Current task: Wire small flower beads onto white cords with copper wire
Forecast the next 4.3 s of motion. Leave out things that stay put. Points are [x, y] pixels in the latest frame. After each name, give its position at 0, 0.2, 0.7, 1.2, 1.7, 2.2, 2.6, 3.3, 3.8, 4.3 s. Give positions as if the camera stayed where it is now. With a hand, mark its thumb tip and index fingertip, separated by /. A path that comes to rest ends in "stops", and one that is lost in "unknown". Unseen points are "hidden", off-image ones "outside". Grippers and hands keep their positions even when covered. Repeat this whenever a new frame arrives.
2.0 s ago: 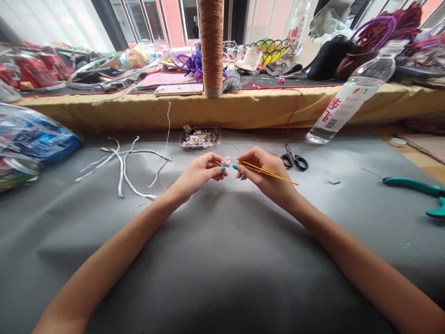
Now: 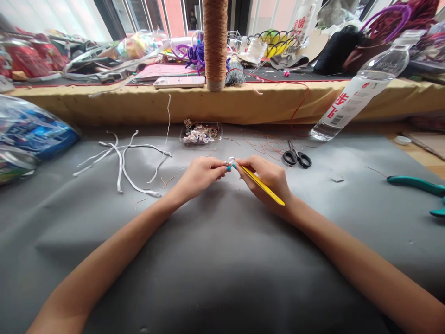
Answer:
yellow tweezers: [263, 186] [263, 187] [260, 198] [257, 205] [254, 205] [259, 180] [257, 182] [259, 175] [261, 172] [283, 157]
small flower bead piece: [231, 162] [231, 162] [232, 165] [233, 167] [232, 168] [228, 161] [228, 162] [229, 163] [231, 168] [226, 178]
left hand: [225, 169]/[221, 180] [226, 169]/[221, 180] [230, 171]/[228, 183] [231, 170]/[227, 183] [231, 174]/[227, 184] [235, 167]/[232, 166] [229, 169]/[229, 179] [230, 164]/[231, 165] [226, 166]/[231, 166] [223, 167]/[228, 167]
right hand: [239, 168]/[236, 167] [239, 168]/[236, 168] [238, 173]/[240, 180] [239, 174]/[241, 185] [237, 174]/[240, 186] [235, 163]/[230, 164] [233, 166]/[230, 166] [234, 164]/[232, 165] [232, 165]/[231, 171] [254, 140]/[242, 153]

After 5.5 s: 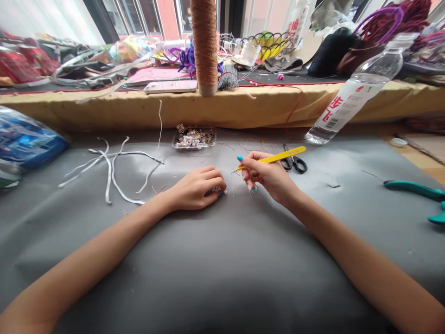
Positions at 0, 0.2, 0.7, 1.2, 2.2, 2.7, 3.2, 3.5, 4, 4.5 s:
yellow tweezers: [275, 158] [264, 167] [258, 173] [255, 176] [256, 176] [255, 180] [247, 197] [259, 178] [256, 177] [255, 182]
right hand: [239, 160]/[246, 167] [231, 170]/[238, 174] [228, 177]/[233, 181] [226, 180]/[230, 185] [227, 178]/[230, 183] [228, 181]/[226, 180] [228, 184]/[230, 182] [232, 181]/[236, 176] [229, 181]/[234, 177] [229, 182]/[232, 179]

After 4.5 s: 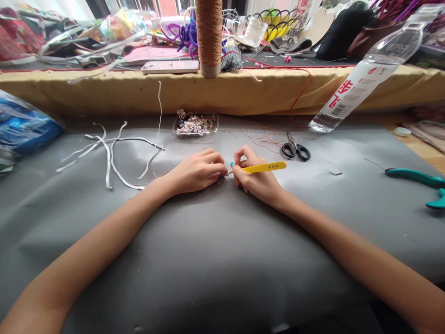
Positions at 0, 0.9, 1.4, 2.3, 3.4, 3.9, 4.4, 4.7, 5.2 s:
yellow tweezers: [260, 168] [259, 165] [259, 166] [263, 166] hidden hidden [216, 209] stops
white cord: [123, 138] [123, 138] [123, 138] [123, 138] [123, 138] [123, 138] [123, 132] [205, 76] [248, 156]
white cord: [108, 157] [108, 157] [108, 157] [108, 157] [108, 157] [109, 147] [111, 136] [217, 76] [245, 175]
white cord with thread tail: [155, 152] [155, 152] [155, 152] [155, 152] [155, 152] [155, 152] [143, 156] [234, 190] [256, 200]
left hand: [220, 174]/[224, 177] [219, 174]/[223, 176] [213, 174]/[224, 176] [220, 175]/[224, 169] [183, 142]/[180, 139] [125, 124]/[115, 132] [126, 141]/[124, 148] [191, 108]/[192, 117] [242, 162]/[235, 169]

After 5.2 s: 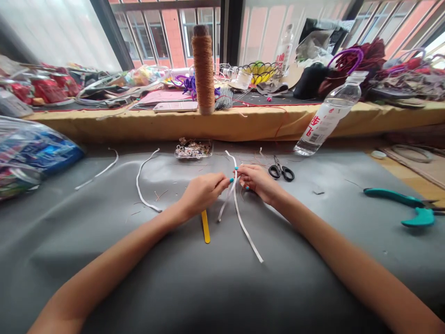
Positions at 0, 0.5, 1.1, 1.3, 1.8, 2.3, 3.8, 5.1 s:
white cord: [234, 176] [271, 161] [272, 149] [273, 145] [243, 182] [267, 162] [230, 199] [226, 191]
white cord: [229, 193] [282, 180] [285, 155] [286, 146] [190, 143] [105, 147] [89, 181] [89, 181]
white cord with thread tail: [240, 215] [246, 224] [251, 212] [214, 153] [184, 146] [110, 168] [112, 173] [112, 173]
left hand: [229, 181]/[225, 188] [229, 199]/[235, 203] [231, 196]/[234, 202] [207, 158]/[213, 156] [190, 147]/[189, 155] [127, 139]/[126, 149] [216, 182]/[227, 173] [220, 196]/[227, 196]
right hand: [235, 170]/[235, 173] [274, 157]/[281, 160] unknown

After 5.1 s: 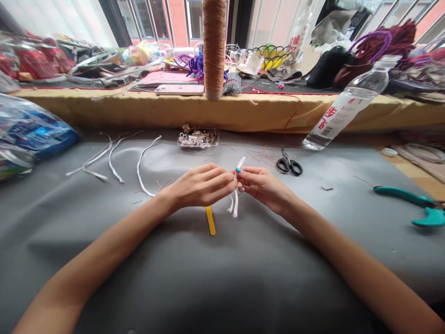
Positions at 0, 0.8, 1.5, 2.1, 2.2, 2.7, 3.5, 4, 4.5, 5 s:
white cord: [236, 184] [237, 175] [235, 192] [234, 190] [234, 187] [235, 189] [238, 177] [239, 182] [236, 169] [235, 168]
left hand: [228, 189]/[236, 188] [227, 176]/[230, 183] [229, 170]/[231, 169] [227, 168]/[227, 166] [228, 167]/[226, 164] [232, 167]/[225, 171] [235, 187]/[234, 175] [230, 187]/[240, 179] [226, 176]/[240, 172] [232, 165]/[234, 170]
right hand: [236, 173]/[232, 177] [240, 169]/[240, 181] [234, 183]/[238, 195] [228, 182]/[232, 196] [229, 181]/[232, 194] [227, 183]/[232, 196] [239, 168]/[235, 168] [237, 169]/[230, 173] [241, 166]/[235, 172] [241, 166]/[238, 171]

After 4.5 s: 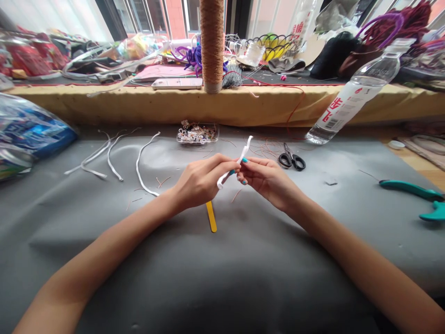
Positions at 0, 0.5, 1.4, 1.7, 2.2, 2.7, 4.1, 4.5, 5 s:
white cord: [236, 165] [235, 164] [236, 169] [235, 169] [232, 169] [227, 169] [216, 154] [224, 165] [231, 166]
thin copper wire: [262, 156] [262, 156] [262, 156] [262, 156] [262, 156] [262, 156] [266, 159] [241, 185] [236, 197]
left hand: [226, 172]/[241, 168] [233, 160]/[234, 166] [235, 168]/[233, 172] [237, 169]/[232, 170] [234, 170]/[237, 146] [236, 165]/[227, 167] [221, 154]/[226, 152] [229, 165]/[231, 163] [235, 171]/[237, 164]
right hand: [242, 162]/[236, 167] [241, 161]/[238, 166] [239, 164]/[240, 170] [237, 165]/[237, 173] [231, 182]/[233, 189] [225, 186]/[229, 197] [272, 147]/[274, 151] [247, 155]/[257, 162] [236, 164]/[237, 165]

